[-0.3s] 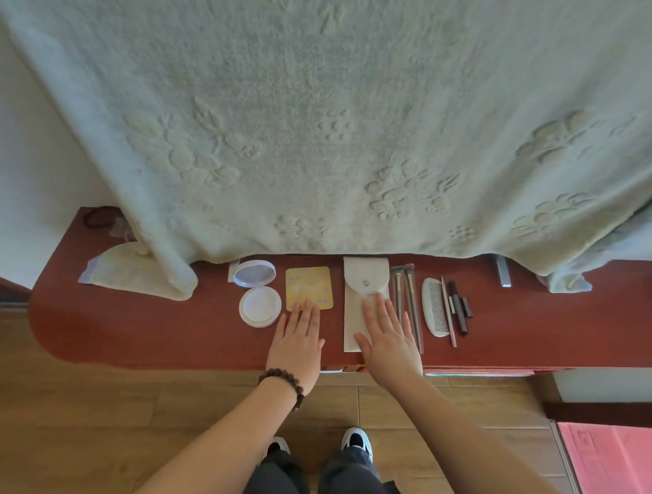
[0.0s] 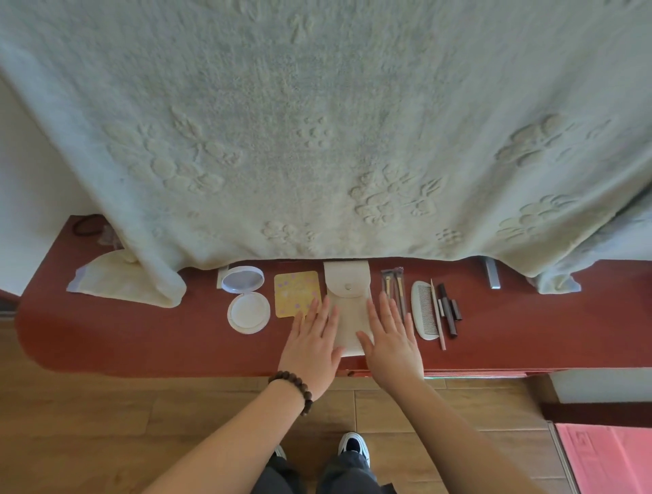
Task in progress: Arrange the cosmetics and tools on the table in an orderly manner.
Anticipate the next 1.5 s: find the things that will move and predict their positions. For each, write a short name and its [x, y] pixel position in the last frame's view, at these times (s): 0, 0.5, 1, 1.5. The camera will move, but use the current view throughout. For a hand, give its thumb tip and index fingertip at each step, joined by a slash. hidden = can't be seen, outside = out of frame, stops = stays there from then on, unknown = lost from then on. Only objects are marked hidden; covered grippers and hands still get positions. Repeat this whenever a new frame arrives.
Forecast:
left hand: [345, 339]/[334, 298] [361, 343]/[360, 304] [355, 347]/[359, 307] [350, 350]/[360, 308]
right hand: [359, 327]/[372, 294] [383, 329]/[386, 298] [406, 325]/[411, 296] [430, 323]/[428, 292]

